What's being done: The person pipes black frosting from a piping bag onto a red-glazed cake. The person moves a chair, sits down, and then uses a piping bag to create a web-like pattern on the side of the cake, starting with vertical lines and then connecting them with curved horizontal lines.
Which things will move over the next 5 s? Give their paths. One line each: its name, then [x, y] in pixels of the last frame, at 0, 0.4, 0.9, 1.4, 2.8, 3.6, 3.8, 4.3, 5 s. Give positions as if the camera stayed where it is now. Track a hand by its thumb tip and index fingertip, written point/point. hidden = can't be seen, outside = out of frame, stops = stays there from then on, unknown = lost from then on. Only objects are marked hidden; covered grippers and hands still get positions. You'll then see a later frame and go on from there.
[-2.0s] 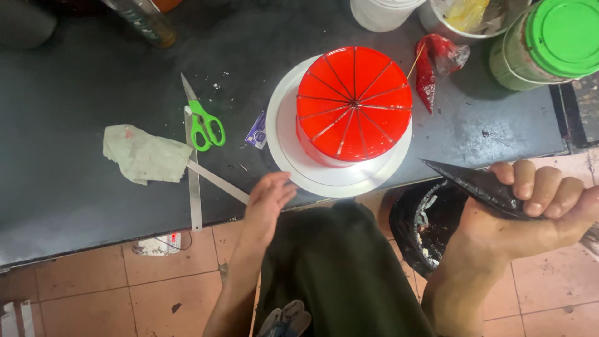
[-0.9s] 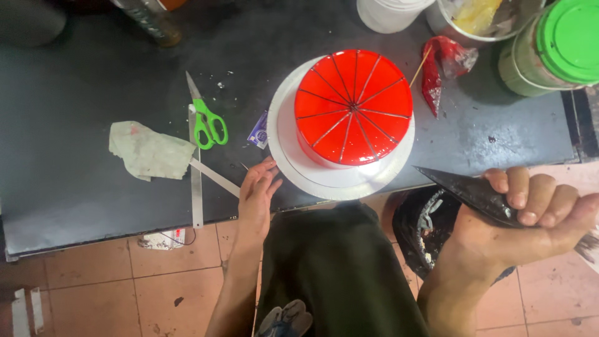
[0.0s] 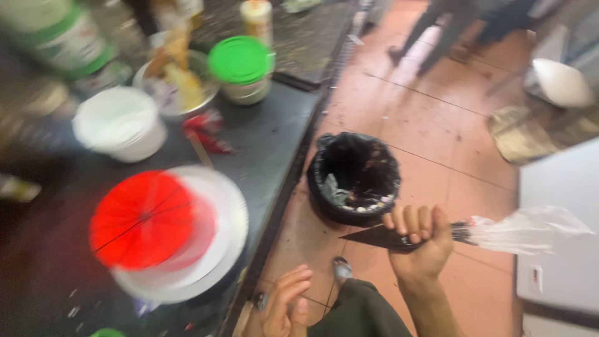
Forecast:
black frosting piping bag: [393, 238] [531, 270] outside outside outside outside [588, 90] [550, 89] [517, 90]
black metal chair with beige seat: [560, 82] [560, 82] [560, 82] [560, 82] [511, 125] [531, 130] [527, 134] [517, 146] [510, 206]
left hand: [303, 294]/[305, 283] [421, 270]/[425, 261] [513, 192]/[521, 185] [582, 127]/[591, 125] [596, 88]/outside outside [589, 99]/[586, 97] outside outside
right hand: [443, 206]/[430, 236] outside/[577, 282] outside outside outside outside [587, 97]/[583, 84] [537, 88]/[542, 78] [496, 77]/[510, 73]

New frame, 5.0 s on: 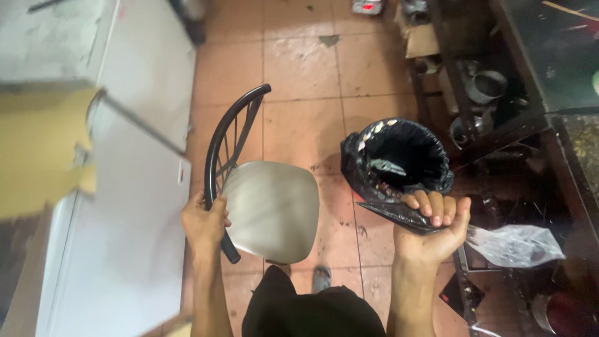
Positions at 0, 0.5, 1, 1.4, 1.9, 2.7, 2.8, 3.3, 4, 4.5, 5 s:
black frosting piping bag: [414, 217] [388, 176] [416, 94] [418, 43] [408, 13] [514, 34] [516, 42] [554, 21] outside outside [542, 16]
black metal chair with beige seat: [264, 206] [279, 143] [313, 108] [342, 85] [341, 96] [347, 93] [347, 93] [347, 93] hidden hidden hidden
left hand: [224, 195]/[219, 194] [252, 100]/[250, 97] [295, 25]/[293, 28] [305, 33]/[303, 32] [302, 52]/[298, 52] [449, 21]/[458, 20] [454, 28]/[461, 30] outside/[513, 1] outside outside [452, 49]/[450, 55]
right hand: [470, 198]/[449, 225] [460, 174]/[423, 190] [469, 93]/[439, 100] [468, 39]/[435, 47] [452, 9]/[425, 16] [570, 41]/[533, 40] [568, 53]/[530, 49] outside/[565, 20] outside [584, 15]/outside [575, 35]/[550, 18]

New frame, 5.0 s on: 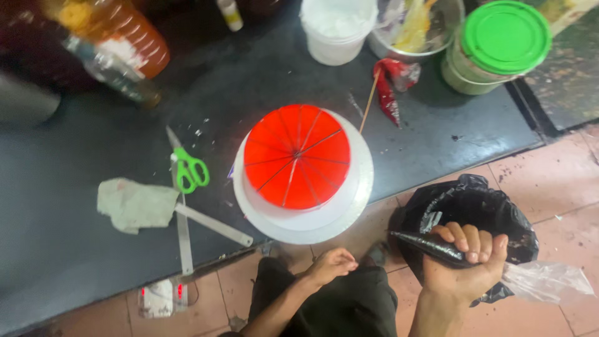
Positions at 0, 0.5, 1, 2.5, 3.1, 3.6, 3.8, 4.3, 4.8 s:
black frosting piping bag: [440, 249] [442, 242] [421, 241] [392, 274] [392, 274] [385, 267] [383, 272] [379, 279] [406, 261]
black metal chair with beige seat: hidden [333, 279] hidden [304, 325] stops
red cake on silver turntable: [300, 170] [300, 170] [300, 170] [300, 170] [300, 170] [300, 170] [300, 170] [300, 170] [311, 188]
left hand: [351, 264]/[351, 261] [340, 251]/[336, 249] [339, 244]/[335, 241] [329, 250]/[331, 244] [314, 261]/[315, 255] [340, 283]/[340, 274] [340, 285]/[341, 276] [339, 286]/[340, 276] [323, 256]/[316, 237]
right hand: [506, 236]/[482, 264] [492, 231]/[472, 253] [471, 229]/[456, 248] [434, 280]/[414, 296] [431, 280]/[413, 293] [422, 259]/[409, 278] [419, 262]/[407, 282] [412, 269]/[401, 287] [450, 263]/[431, 278]

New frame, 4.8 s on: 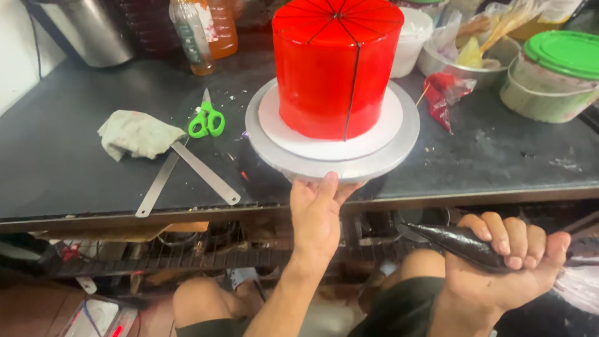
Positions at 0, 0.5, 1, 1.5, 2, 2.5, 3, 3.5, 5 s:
black frosting piping bag: [470, 246] [482, 220] [457, 195] [443, 186] [436, 181] [437, 170] [464, 146] [461, 129] [446, 126]
left hand: [334, 172]/[328, 149] [306, 182]/[301, 157] [299, 187]/[307, 167] [301, 190]/[308, 170] [317, 235]/[302, 219] [380, 223]/[374, 192] [412, 200]/[415, 183] [413, 170]/[409, 155] [410, 167]/[408, 149]
right hand: [560, 240]/[523, 276] [576, 207]/[539, 245] [563, 181]/[517, 225] [540, 170]/[499, 213] [512, 176]/[485, 209] [510, 196]/[489, 212] [533, 205]/[506, 211] [448, 194]/[502, 187] [434, 194]/[488, 183]

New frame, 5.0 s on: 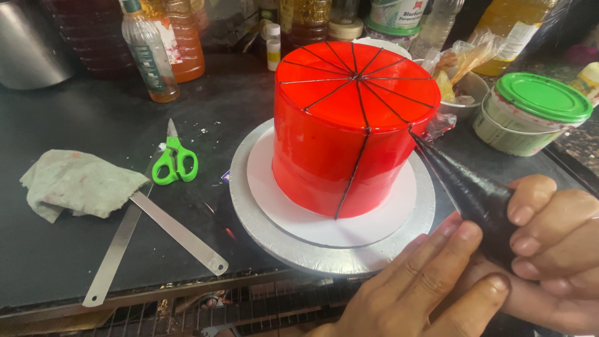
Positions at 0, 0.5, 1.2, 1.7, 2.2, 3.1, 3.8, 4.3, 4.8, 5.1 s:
black frosting piping bag: [482, 203] [472, 204] [453, 217] [434, 228] [416, 236] [485, 241] [485, 240] [484, 239] [492, 200] [496, 183]
left hand: [481, 285]/[490, 275] [471, 293]/[479, 277] [459, 302]/[463, 291] [444, 311]/[445, 298] [434, 306]/[427, 299] outside/[409, 294] outside/[421, 297] [450, 320]/[452, 295] [521, 293]/[536, 279] [534, 281]/[523, 259]
right hand: [474, 280]/[550, 284] [470, 288]/[540, 289] [453, 293]/[527, 294] [437, 303]/[508, 304] [441, 305]/[495, 306] [595, 308]/[544, 292] [580, 291]/[540, 285] [507, 276]/[523, 296] [497, 289]/[573, 282] [493, 273]/[576, 260]

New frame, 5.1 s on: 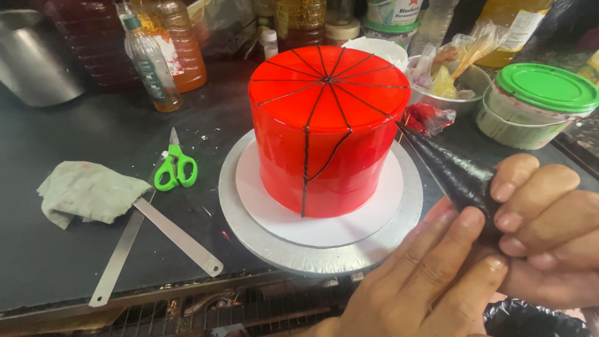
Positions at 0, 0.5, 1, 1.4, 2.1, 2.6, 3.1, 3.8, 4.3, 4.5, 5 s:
black frosting piping bag: [468, 183] [466, 182] [462, 187] [456, 192] [461, 189] [463, 182] [457, 190] [451, 199] [444, 206] [439, 208] [429, 215]
left hand: [490, 282]/[479, 259] [488, 287]/[477, 257] [467, 286]/[472, 258] [461, 288]/[468, 265] [464, 296]/[469, 260] [488, 330]/[474, 256] [469, 317]/[469, 260] [465, 295]/[461, 271] [452, 297]/[449, 278] [448, 297]/[446, 283] [440, 306]/[436, 288]
right hand: [467, 274]/[544, 260] [467, 271]/[539, 259] [465, 275]/[534, 264] [465, 281]/[527, 268] [466, 272]/[532, 265] [466, 262]/[535, 257] [460, 271]/[527, 265] [458, 282]/[523, 273] [461, 291]/[515, 281] [458, 290]/[512, 282] [449, 298]/[503, 288]

